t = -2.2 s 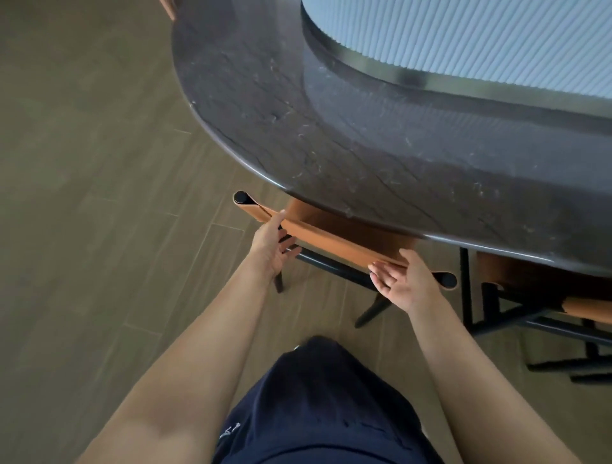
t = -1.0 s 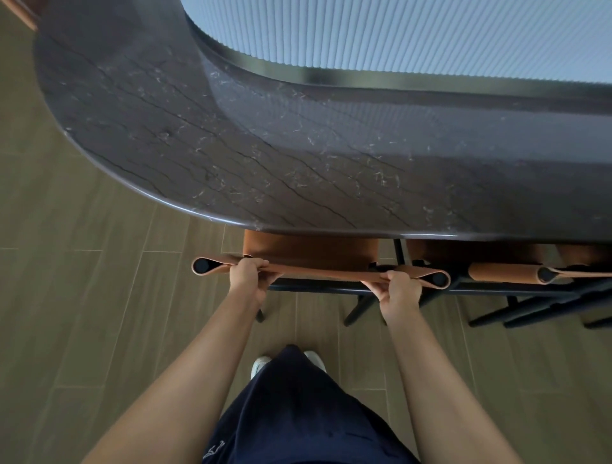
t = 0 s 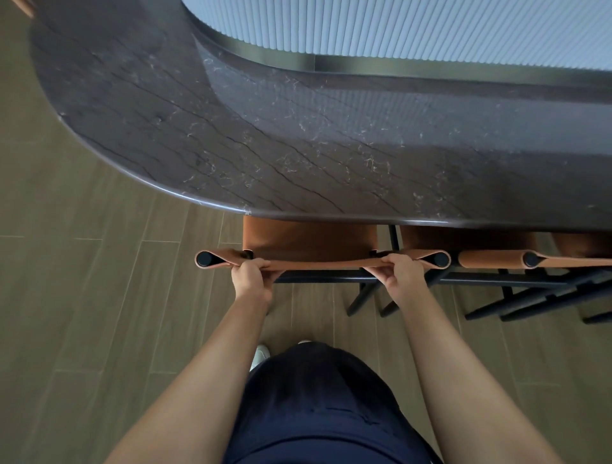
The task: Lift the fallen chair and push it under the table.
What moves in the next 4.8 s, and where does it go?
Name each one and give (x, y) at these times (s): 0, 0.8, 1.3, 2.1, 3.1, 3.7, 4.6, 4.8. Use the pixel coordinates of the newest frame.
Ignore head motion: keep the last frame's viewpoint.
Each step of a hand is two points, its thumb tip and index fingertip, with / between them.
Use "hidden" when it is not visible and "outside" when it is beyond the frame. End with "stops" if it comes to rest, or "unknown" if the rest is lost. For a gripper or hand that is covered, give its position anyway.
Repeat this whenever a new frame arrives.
tan leather chair with black frame: (320, 264) (306, 252) (311, 255) (309, 258) (309, 258) (309, 258) hidden hidden
left hand: (270, 265)/(261, 254) (250, 242)/(243, 236) (255, 246)/(249, 240) (228, 250)/(233, 249) outside outside outside outside
right hand: (381, 262)/(386, 253) (361, 249)/(368, 244) (369, 249)/(370, 246) (370, 257)/(367, 253) (40, 293)/(31, 280) outside outside outside

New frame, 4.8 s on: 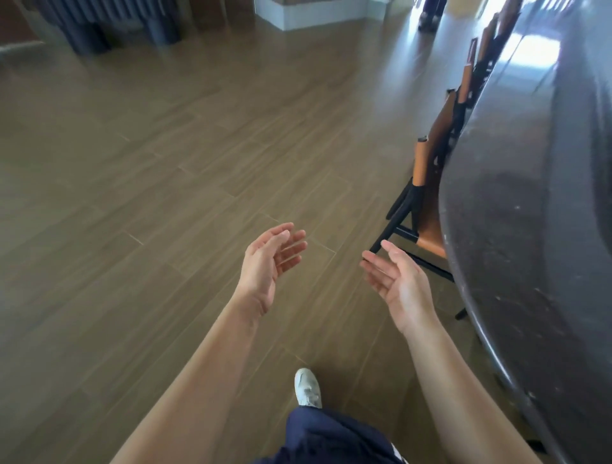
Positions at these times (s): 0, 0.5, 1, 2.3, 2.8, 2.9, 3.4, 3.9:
tan leather chair with black frame: (436, 134) (436, 134) (436, 134) (436, 134) (436, 134) (436, 134) (434, 140) (430, 151)
left hand: (286, 234)/(295, 226) (309, 142)/(316, 139) (315, 90)/(322, 90) (415, 68)/(419, 74) (429, 76)/(430, 84) (433, 80)/(434, 89) (455, 99)/(451, 108) (442, 104)/(447, 107)
right hand: (388, 249)/(380, 241) (381, 162)/(377, 157) (375, 115)/(373, 116) (434, 99)/(433, 107) (427, 116)/(422, 130) (429, 120)/(425, 137) (433, 139)/(431, 145) (429, 144)/(432, 146)

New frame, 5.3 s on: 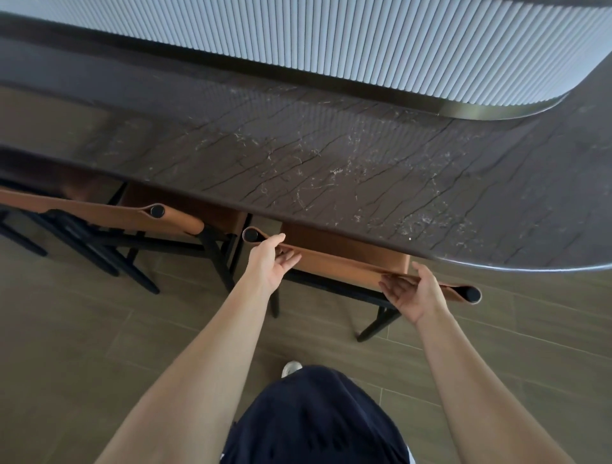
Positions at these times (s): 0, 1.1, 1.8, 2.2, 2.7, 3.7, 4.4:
tan leather chair with black frame: (86, 212) (86, 212) (86, 212) (86, 212) (86, 212) (102, 212) (104, 203)
left hand: (287, 238)/(284, 238) (133, 318)/(137, 300) outside/(8, 250) (13, 197)/(28, 200) (32, 184)/(41, 193) (52, 191)/(52, 183) (52, 183)/(52, 175)
right hand: (405, 263)/(395, 268) (277, 285)/(265, 277) (129, 250)/(129, 248) (132, 211)/(140, 220) (134, 202)/(143, 212) (145, 220)/(157, 217) (139, 211)/(145, 207)

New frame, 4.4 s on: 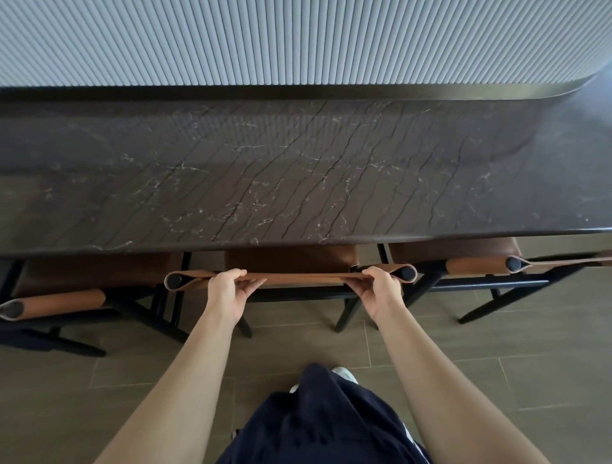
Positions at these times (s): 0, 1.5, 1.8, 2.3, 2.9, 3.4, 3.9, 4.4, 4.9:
tan leather chair with black frame: (21, 308) (21, 308) (21, 308) (21, 308) (21, 308) (21, 308) (21, 308) outside outside
left hand: (249, 274)/(245, 265) (233, 304)/(230, 294) (189, 380)/(188, 357) outside/(16, 449) outside outside outside outside outside
right hand: (359, 274)/(365, 268) (380, 285)/(365, 285) (363, 321)/(347, 310) (231, 362)/(217, 359) (56, 397)/(43, 402) outside/(10, 330) outside/(12, 312) (7, 304)/(17, 302) (9, 320)/(18, 307)

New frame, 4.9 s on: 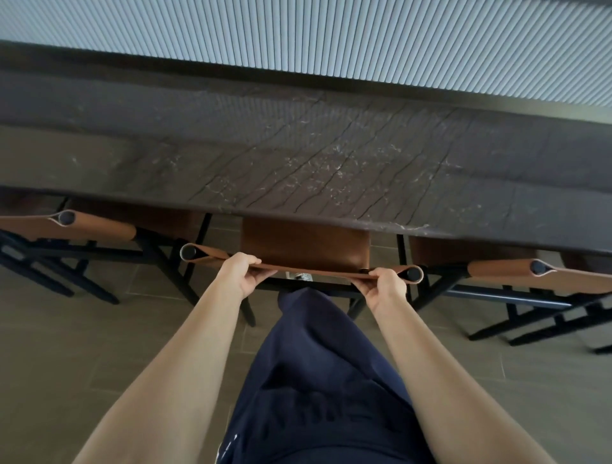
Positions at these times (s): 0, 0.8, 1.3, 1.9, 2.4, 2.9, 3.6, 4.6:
tan leather chair with black frame: (304, 271) (317, 252) stops
left hand: (260, 264)/(263, 255) (279, 240)/(278, 233) (279, 235)/(276, 230) (262, 239)/(262, 240) (286, 317)/(292, 306) (176, 410)/(179, 384) outside outside
right hand: (367, 278)/(371, 268) (381, 256)/(383, 249) (385, 244)/(378, 248) (391, 269)/(380, 263) (419, 312)/(405, 305) (352, 346)/(336, 337) (96, 374)/(82, 365) (12, 233)/(19, 239)

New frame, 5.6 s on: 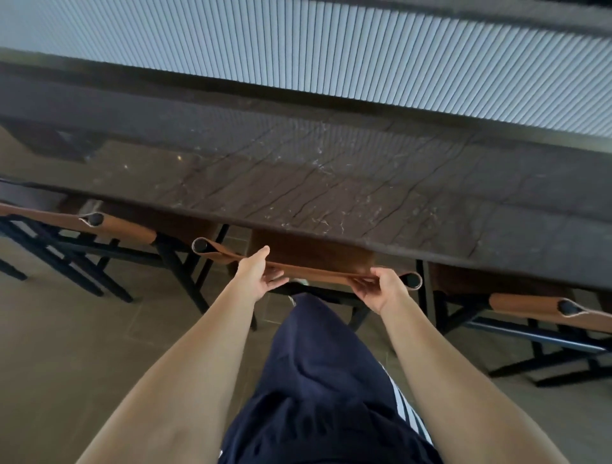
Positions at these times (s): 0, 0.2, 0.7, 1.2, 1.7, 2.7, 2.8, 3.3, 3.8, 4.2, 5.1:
tan leather chair with black frame: (306, 273) (310, 272) (330, 289) (344, 277) (334, 270) (339, 272) stops
left hand: (273, 249)/(268, 256) (274, 256)/(272, 256) (287, 279)/(287, 270) (309, 269)/(301, 256) (303, 255)/(300, 247) (324, 260)/(309, 255) (330, 270)/(305, 256) (343, 333)/(322, 308) (297, 373)/(275, 345) (151, 395)/(141, 366) outside
right hand: (368, 273)/(363, 271) (367, 281)/(368, 272) (387, 300)/(396, 288) (405, 289)/(412, 278) (397, 279)/(401, 274) (422, 285)/(414, 284) (421, 296)/(410, 294) (423, 350)/(411, 343) (398, 357)/(385, 346) (284, 356)/(276, 347) (80, 276)/(76, 277)

